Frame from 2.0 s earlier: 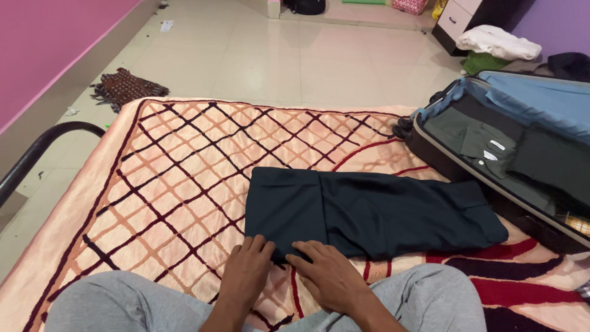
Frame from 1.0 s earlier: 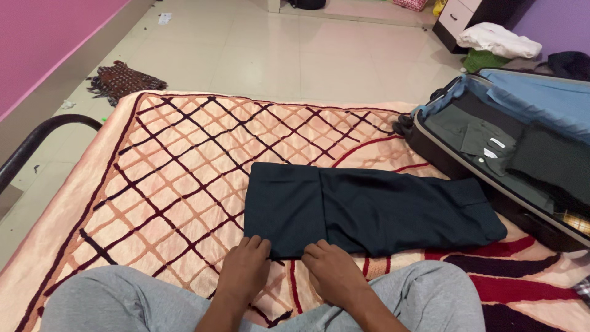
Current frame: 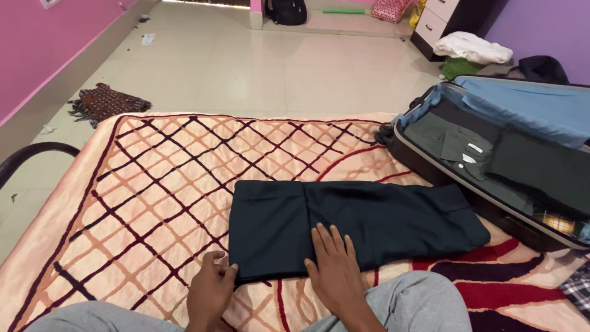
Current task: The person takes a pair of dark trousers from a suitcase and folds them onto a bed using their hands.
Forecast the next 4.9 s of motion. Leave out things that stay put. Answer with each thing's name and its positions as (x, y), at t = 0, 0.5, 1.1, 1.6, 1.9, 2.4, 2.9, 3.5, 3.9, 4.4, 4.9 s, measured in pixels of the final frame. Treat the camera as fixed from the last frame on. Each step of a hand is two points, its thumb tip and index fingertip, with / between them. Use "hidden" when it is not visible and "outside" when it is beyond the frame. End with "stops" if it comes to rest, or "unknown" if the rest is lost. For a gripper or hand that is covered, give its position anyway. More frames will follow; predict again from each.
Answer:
dark navy trousers: (350, 226) (351, 228) (347, 228) (305, 225) (276, 239) (268, 240) (262, 235) (254, 235) (273, 240) (276, 239) (279, 241)
left hand: (233, 266)/(221, 256) (239, 257)/(230, 260) (249, 228)/(234, 228) (200, 215)/(187, 211) (155, 244)/(139, 246) (156, 210)/(145, 229) (167, 202)/(159, 204) (185, 202)/(160, 181) (241, 269)/(238, 230) (242, 278)/(230, 236) (242, 292)/(237, 287)
right hand: (308, 261)/(317, 230) (301, 268)/(315, 236) (305, 268)/(316, 236) (264, 247)/(276, 220) (219, 274)/(232, 243) (214, 259)/(223, 226) (205, 234)/(221, 202) (212, 234)/(230, 201) (307, 258)/(321, 225) (311, 256)/(313, 224) (312, 244)/(312, 244)

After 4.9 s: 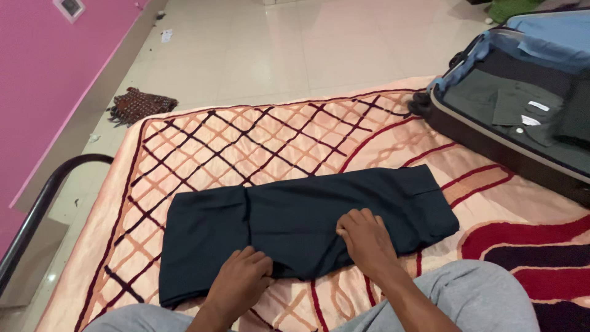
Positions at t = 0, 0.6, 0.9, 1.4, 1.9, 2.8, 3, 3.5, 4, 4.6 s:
left hand: (271, 282)/(265, 278) (282, 284)/(285, 248) (280, 286)/(283, 251) (282, 292)/(282, 257) (282, 276)/(283, 242) (280, 277)/(283, 242) (280, 275)/(284, 239) (307, 236)/(296, 205) (315, 228)/(298, 205) (316, 236)/(303, 209)
right hand: (339, 230)/(339, 230) (338, 230)/(345, 208) (358, 227)/(379, 200) (365, 208)/(387, 183) (313, 232)/(312, 200) (330, 250)/(341, 196) (351, 223)/(358, 189) (321, 223)/(324, 193) (346, 207)/(360, 178) (419, 194)/(434, 180)

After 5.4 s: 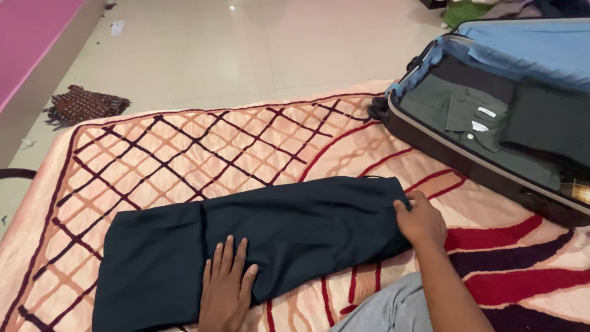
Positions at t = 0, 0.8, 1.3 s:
left hand: (251, 268)/(241, 241) (300, 247)/(283, 210) (206, 264)/(191, 227)
right hand: (393, 200)/(407, 195) (338, 212)/(352, 181) (278, 239)/(286, 198)

